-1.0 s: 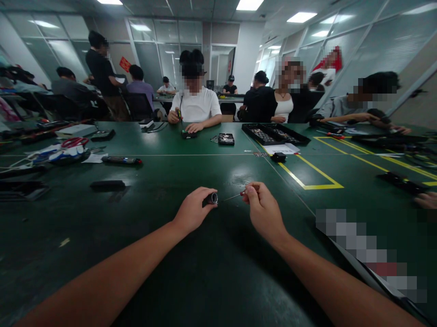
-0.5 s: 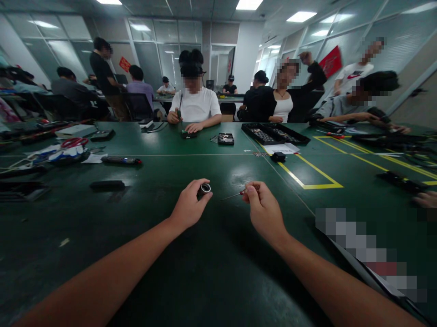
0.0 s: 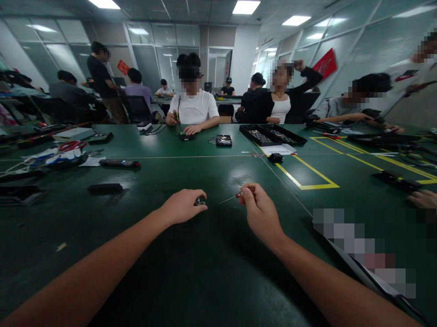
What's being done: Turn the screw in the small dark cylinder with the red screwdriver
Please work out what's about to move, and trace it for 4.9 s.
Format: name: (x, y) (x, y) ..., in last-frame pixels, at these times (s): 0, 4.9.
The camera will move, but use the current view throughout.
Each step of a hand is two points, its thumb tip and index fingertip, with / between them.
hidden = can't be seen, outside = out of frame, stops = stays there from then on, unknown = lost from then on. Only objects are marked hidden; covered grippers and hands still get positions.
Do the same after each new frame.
right hand: (244, 188)/(240, 192) (236, 191)/(232, 197)

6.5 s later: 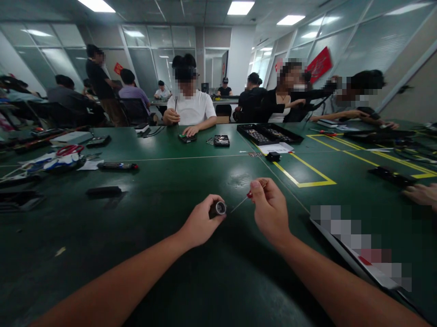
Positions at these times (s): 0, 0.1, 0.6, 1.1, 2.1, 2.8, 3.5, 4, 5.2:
small dark cylinder: (218, 209) (216, 208) (213, 202) (213, 203) (211, 205) (211, 203) (212, 198) stops
red screwdriver: (247, 196) (246, 195) (239, 193) (238, 193) (234, 198) (233, 201) (239, 192) stops
left hand: (223, 215)/(224, 205) (221, 215)/(224, 204) (218, 210)/(220, 196) (218, 210)/(221, 196) (216, 209)/(219, 197) (214, 208)/(218, 197) (215, 204)/(219, 193) (216, 207)/(218, 193) (215, 204)/(217, 190)
right hand: (254, 180)/(251, 190) (254, 181)/(250, 188) (245, 185)/(242, 190) (243, 184)/(241, 188) (241, 191)/(234, 193) (238, 192)/(231, 198) (246, 181)/(243, 188) (245, 184)/(241, 189) (247, 181)/(245, 188)

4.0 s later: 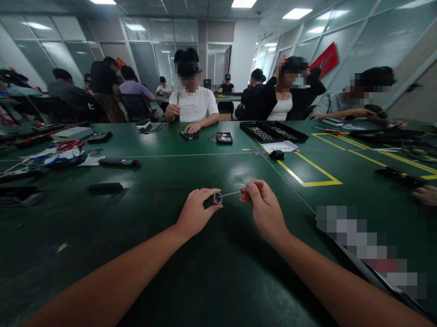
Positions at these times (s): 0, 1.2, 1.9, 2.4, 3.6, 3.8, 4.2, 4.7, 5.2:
right hand: (250, 182)/(246, 188) (253, 179)/(250, 186) (251, 184)/(242, 194) (244, 189)/(238, 196) (248, 185)/(241, 192) (247, 188)/(241, 188) (247, 187)/(240, 193) (250, 181)/(246, 188) (250, 183)/(245, 187)

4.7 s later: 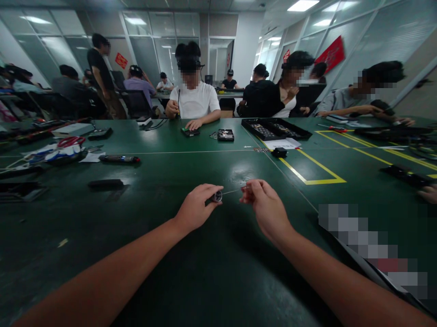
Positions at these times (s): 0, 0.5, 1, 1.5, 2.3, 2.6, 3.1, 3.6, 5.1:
small dark cylinder: (215, 197) (213, 195) (215, 197) (212, 189) (214, 197) (214, 199) (213, 197) (209, 193) (204, 194)
red screwdriver: (241, 189) (241, 188) (241, 192) (247, 185) (242, 188) (241, 191) (243, 190) (243, 189) (245, 179)
left hand: (218, 201)/(223, 187) (219, 201)/(222, 186) (219, 203)/(223, 188) (216, 197)/(220, 182) (217, 203)/(222, 188) (217, 203)/(223, 189) (216, 202)/(221, 189) (212, 197)/(216, 186) (206, 190)/(206, 195)

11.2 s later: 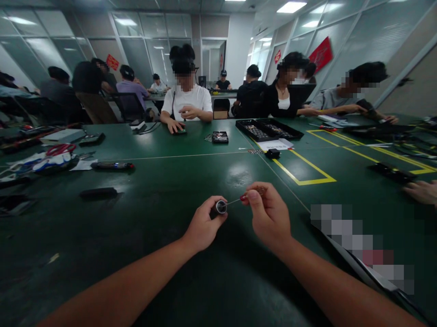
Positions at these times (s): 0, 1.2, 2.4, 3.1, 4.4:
small dark cylinder: (219, 208) (216, 205) (214, 207) (211, 204) (207, 200)
left hand: (226, 213)/(227, 205) (224, 208)/(224, 198) (219, 209)/(222, 200) (217, 207)/(220, 197) (211, 203)/(214, 193)
right hand: (250, 189)/(246, 191) (240, 210)/(234, 201) (242, 197)/(236, 197) (251, 185)/(244, 189) (243, 187)/(239, 193)

